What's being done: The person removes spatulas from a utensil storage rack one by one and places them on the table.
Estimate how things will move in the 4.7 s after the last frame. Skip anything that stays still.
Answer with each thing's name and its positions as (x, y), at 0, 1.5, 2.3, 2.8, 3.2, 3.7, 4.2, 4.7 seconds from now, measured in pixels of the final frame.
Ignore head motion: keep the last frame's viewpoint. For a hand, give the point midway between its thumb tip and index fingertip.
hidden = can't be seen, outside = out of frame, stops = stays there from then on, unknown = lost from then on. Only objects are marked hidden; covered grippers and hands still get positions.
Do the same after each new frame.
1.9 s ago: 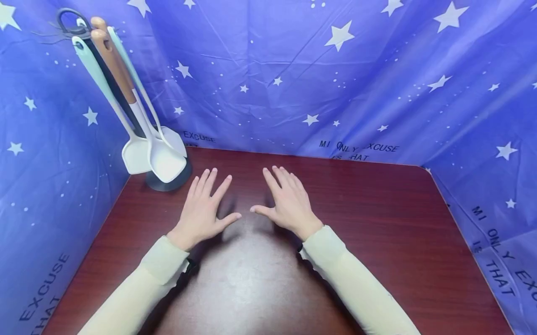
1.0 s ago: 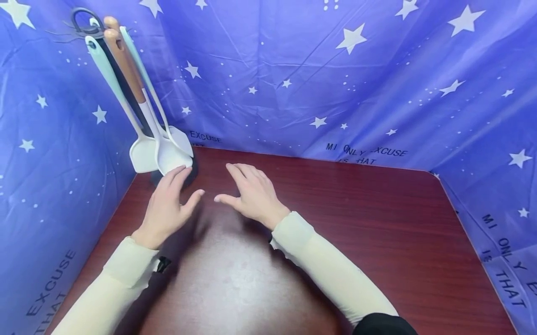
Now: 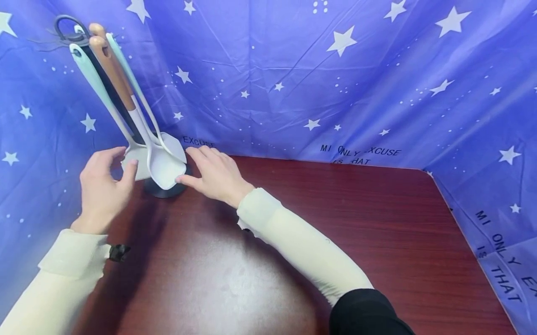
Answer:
dark gray utensil rack with hanging utensils: (126, 118) (126, 117) (125, 116) (129, 117) (133, 119) (137, 121) (144, 123) (152, 124)
white spatula with mint handle: (117, 119) (119, 118) (121, 116) (126, 117) (129, 121) (133, 123) (140, 124) (148, 126)
left hand: (133, 153) (131, 126) (143, 127) (145, 129) (147, 132) (150, 133) (155, 135) (162, 137)
right hand: (188, 166) (148, 136) (146, 142) (152, 140) (159, 140) (164, 142) (172, 142) (181, 142)

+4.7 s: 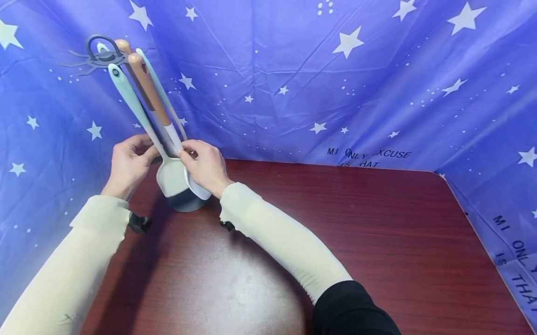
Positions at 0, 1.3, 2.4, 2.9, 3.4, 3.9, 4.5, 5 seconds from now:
dark gray utensil rack with hanging utensils: (155, 131) (169, 133) (179, 133) (184, 133) (189, 133) (196, 134) (202, 134) (207, 134)
white spatula with mint handle: (152, 133) (168, 136) (184, 139) (189, 140) (196, 141) (204, 142) (209, 142) (215, 143)
left hand: (166, 143) (179, 146) (190, 150) (196, 151) (203, 153) (210, 154) (215, 154) (222, 154)
right hand: (185, 148) (198, 152) (211, 153) (216, 156) (222, 156) (228, 157) (233, 158) (238, 158)

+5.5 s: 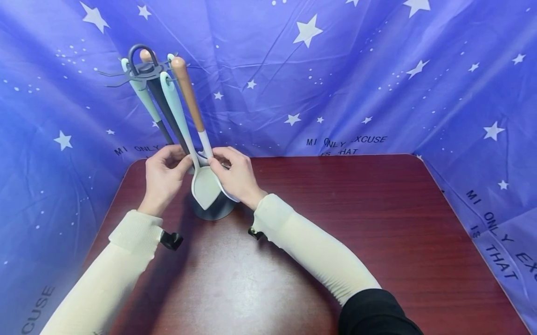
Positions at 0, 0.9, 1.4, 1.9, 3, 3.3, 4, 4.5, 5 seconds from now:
dark gray utensil rack with hanging utensils: (180, 134) (189, 135) (194, 135) stops
white spatula with mint handle: (190, 142) (200, 142) (205, 142) stops
left hand: (196, 154) (205, 154) (210, 154) stops
right hand: (215, 156) (224, 156) (229, 156) (232, 156) (232, 153) (233, 150) (230, 151) (225, 156) (220, 159)

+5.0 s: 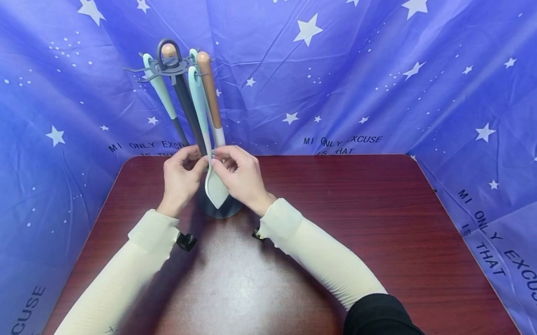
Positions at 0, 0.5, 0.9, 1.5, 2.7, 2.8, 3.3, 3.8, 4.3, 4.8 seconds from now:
white spatula with mint handle: (207, 138) (207, 139) (207, 139) (206, 138) (209, 139) (209, 139) (213, 139) (218, 146) (221, 157) (228, 169)
right hand: (219, 156) (217, 156) (215, 155) (213, 154) (214, 153) (215, 153) (217, 154) (221, 162) (223, 172) (229, 184)

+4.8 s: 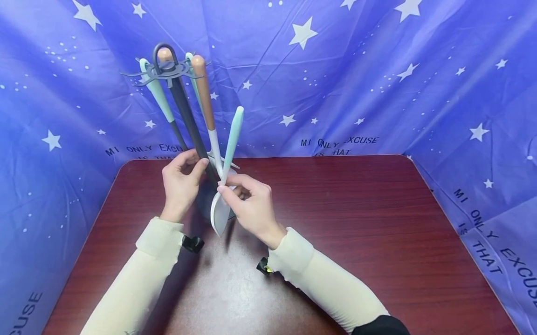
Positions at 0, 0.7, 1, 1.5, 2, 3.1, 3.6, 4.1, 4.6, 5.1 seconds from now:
white spatula with mint handle: (226, 171) (246, 180) (258, 184) (282, 183) (302, 182) (330, 182) (346, 175) (352, 174) (364, 171) (379, 165)
right hand: (226, 187) (246, 196) (258, 197) (281, 193) (301, 191) (328, 189) (345, 182) (353, 182) (364, 179) (380, 174)

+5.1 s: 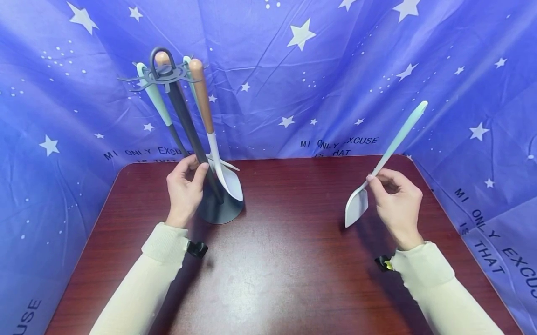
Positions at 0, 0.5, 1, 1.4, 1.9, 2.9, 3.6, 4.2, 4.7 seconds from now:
white spatula with mint handle: (379, 166) (390, 164) (401, 168) (407, 171) (414, 174) (425, 184) (432, 193) (433, 198) (435, 202)
right hand: (380, 175) (391, 172) (405, 174) (411, 175) (419, 177) (431, 183) (437, 190) (438, 195) (442, 201)

